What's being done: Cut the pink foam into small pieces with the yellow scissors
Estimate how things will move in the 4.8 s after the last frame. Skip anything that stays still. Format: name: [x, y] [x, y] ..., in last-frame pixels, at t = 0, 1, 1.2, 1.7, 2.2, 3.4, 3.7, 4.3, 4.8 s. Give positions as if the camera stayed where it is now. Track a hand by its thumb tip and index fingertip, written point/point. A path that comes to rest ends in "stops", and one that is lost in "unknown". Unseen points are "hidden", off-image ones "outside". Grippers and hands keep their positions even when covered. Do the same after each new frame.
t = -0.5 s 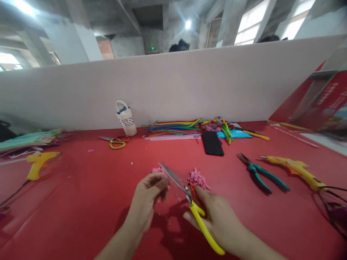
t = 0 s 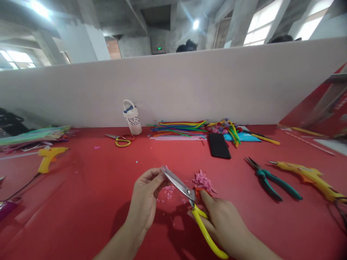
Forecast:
large yellow-handled scissors: [194, 206] [195, 205] [200, 202] [208, 196] [213, 195] [192, 206] [192, 206] [192, 205] [210, 191]
small pink foam piece: [164, 171] [163, 170] [173, 177] [196, 206] [199, 208] [161, 171] [161, 170] [161, 170] [197, 204]
left hand: [164, 175]/[166, 174] [163, 174]/[164, 172] [172, 180]/[172, 179] [194, 211]/[196, 212] [196, 211]/[198, 215] [163, 175]/[166, 176] [163, 176]/[165, 175] [163, 175]/[164, 175] [196, 207]/[194, 208]
right hand: [191, 210]/[199, 206] [194, 209]/[202, 208] [194, 205]/[206, 211] [200, 207]/[203, 208] [199, 201]/[200, 206] [191, 210]/[197, 208] [192, 211]/[197, 207] [193, 210]/[199, 210] [199, 200]/[199, 200]

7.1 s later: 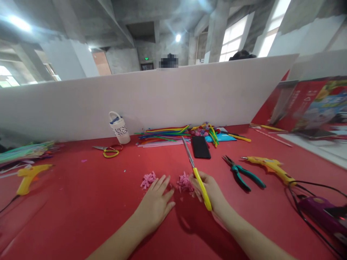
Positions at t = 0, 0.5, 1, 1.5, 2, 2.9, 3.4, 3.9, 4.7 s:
large yellow-handled scissors: [195, 170] [193, 170] [194, 171] [194, 170] [194, 171] [180, 195] [178, 199] [179, 198] [177, 200]
small pink foam piece: hidden hidden hidden hidden hidden [174, 202] [175, 205] [169, 195] [149, 178]
left hand: [173, 201]/[175, 191] [178, 200]/[179, 189] [168, 200]/[172, 192] [152, 173]/[157, 175] [151, 169]/[154, 172] [171, 206]/[173, 209] [177, 209]/[177, 209] [169, 198]/[169, 201] [152, 181]/[153, 182]
right hand: [188, 176]/[194, 183] [187, 179]/[191, 182] [187, 177]/[191, 181] [188, 177]/[194, 183] [188, 177]/[192, 182] [179, 206]/[184, 205] [177, 208]/[184, 208] [176, 204]/[186, 205] [178, 202]/[183, 199]

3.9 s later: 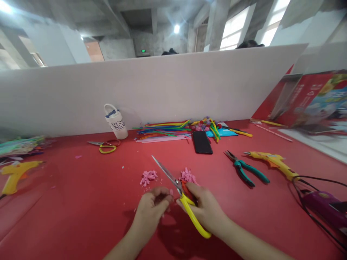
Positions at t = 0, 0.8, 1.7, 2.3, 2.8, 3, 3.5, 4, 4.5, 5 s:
large yellow-handled scissors: [182, 196] [179, 197] [180, 204] [179, 204] [180, 204] [179, 204] [180, 204] [188, 192] [188, 196] [185, 198]
small pink foam piece: [171, 193] [150, 176] [145, 176] [144, 175] [145, 175] [144, 175] [144, 176] [163, 188] [181, 206] [167, 191]
left hand: [172, 196]/[171, 199] [153, 179]/[155, 180] [147, 180]/[149, 179] [147, 180]/[150, 178] [147, 180]/[150, 177] [147, 180]/[149, 177] [145, 180]/[148, 177] [165, 191]/[166, 193] [183, 210]/[182, 210] [170, 196]/[167, 198]
right hand: [179, 202]/[190, 203] [181, 200]/[186, 196] [179, 208]/[185, 200] [179, 208]/[184, 200] [179, 209]/[184, 201] [179, 209]/[184, 202] [181, 208]/[185, 202] [180, 197]/[187, 203] [179, 204]/[185, 208] [178, 204]/[188, 206]

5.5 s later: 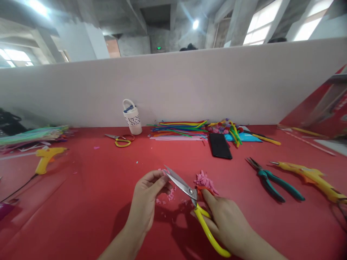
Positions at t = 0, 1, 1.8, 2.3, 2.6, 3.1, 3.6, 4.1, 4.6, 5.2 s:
large yellow-handled scissors: [197, 205] [194, 207] [207, 198] [207, 197] [203, 200] [194, 205] [194, 207] [195, 207] [195, 207] [211, 192]
small pink foam piece: [165, 173] [164, 174] [185, 191] [199, 210] [187, 195] [164, 173] [163, 174] [162, 174] [162, 174] [197, 206]
left hand: [167, 177]/[169, 178] [166, 179]/[168, 179] [187, 194]/[188, 197] [202, 214]/[199, 214] [191, 200]/[189, 201] [166, 179]/[169, 178] [166, 179]/[168, 180] [166, 179]/[168, 178] [165, 178]/[167, 178] [199, 209]/[200, 214]
right hand: [195, 209]/[202, 205] [194, 211]/[199, 207] [199, 201]/[204, 207] [198, 208]/[204, 211] [197, 206]/[209, 210] [199, 209]/[202, 206] [198, 210]/[204, 208] [199, 210]/[205, 210] [200, 210]/[207, 211] [200, 201]/[199, 205]

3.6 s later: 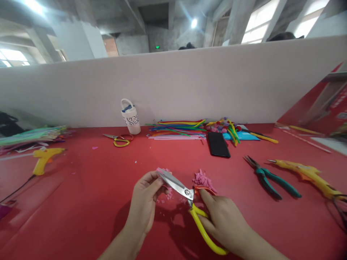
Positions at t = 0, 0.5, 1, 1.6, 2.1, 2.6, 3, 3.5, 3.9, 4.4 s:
large yellow-handled scissors: [192, 205] [193, 205] [193, 205] [209, 190] [205, 194] [194, 205] [194, 206] [194, 206] [195, 206] [202, 202]
small pink foam piece: [160, 173] [160, 173] [160, 173] [195, 204] [198, 210] [163, 172] [161, 172] [161, 172] [161, 173] [168, 176]
left hand: [164, 178]/[166, 179] [164, 178]/[165, 177] [163, 177]/[165, 178] [197, 208]/[197, 212] [202, 214]/[199, 214] [166, 177]/[168, 177] [165, 177]/[167, 178] [165, 177]/[168, 177] [165, 177]/[168, 177] [171, 182]/[173, 183]
right hand: [197, 209]/[202, 207] [197, 209]/[203, 208] [198, 208]/[205, 209] [198, 199]/[197, 203] [198, 207]/[202, 209] [194, 210]/[202, 208] [193, 210]/[201, 208] [194, 210]/[201, 207] [194, 210]/[202, 208] [195, 205]/[206, 211]

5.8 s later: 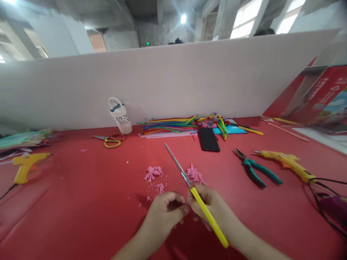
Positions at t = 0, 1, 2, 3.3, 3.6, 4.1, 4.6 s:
large yellow-handled scissors: [193, 189] [182, 202] [183, 203] [203, 184] [184, 202] [184, 204] [183, 204]
small pink foam piece: [187, 203] [149, 172] [148, 172] [177, 190] [150, 171] stops
left hand: [189, 206]/[187, 207] [151, 177]/[151, 180] [150, 176]/[150, 178] [179, 193]/[178, 197] [157, 178]/[157, 178] [152, 175]/[153, 171] [153, 175]/[155, 173]
right hand: [189, 201]/[193, 203] [185, 205]/[189, 200] [186, 206]/[192, 206] [189, 192]/[195, 199] [182, 209]/[189, 203] stops

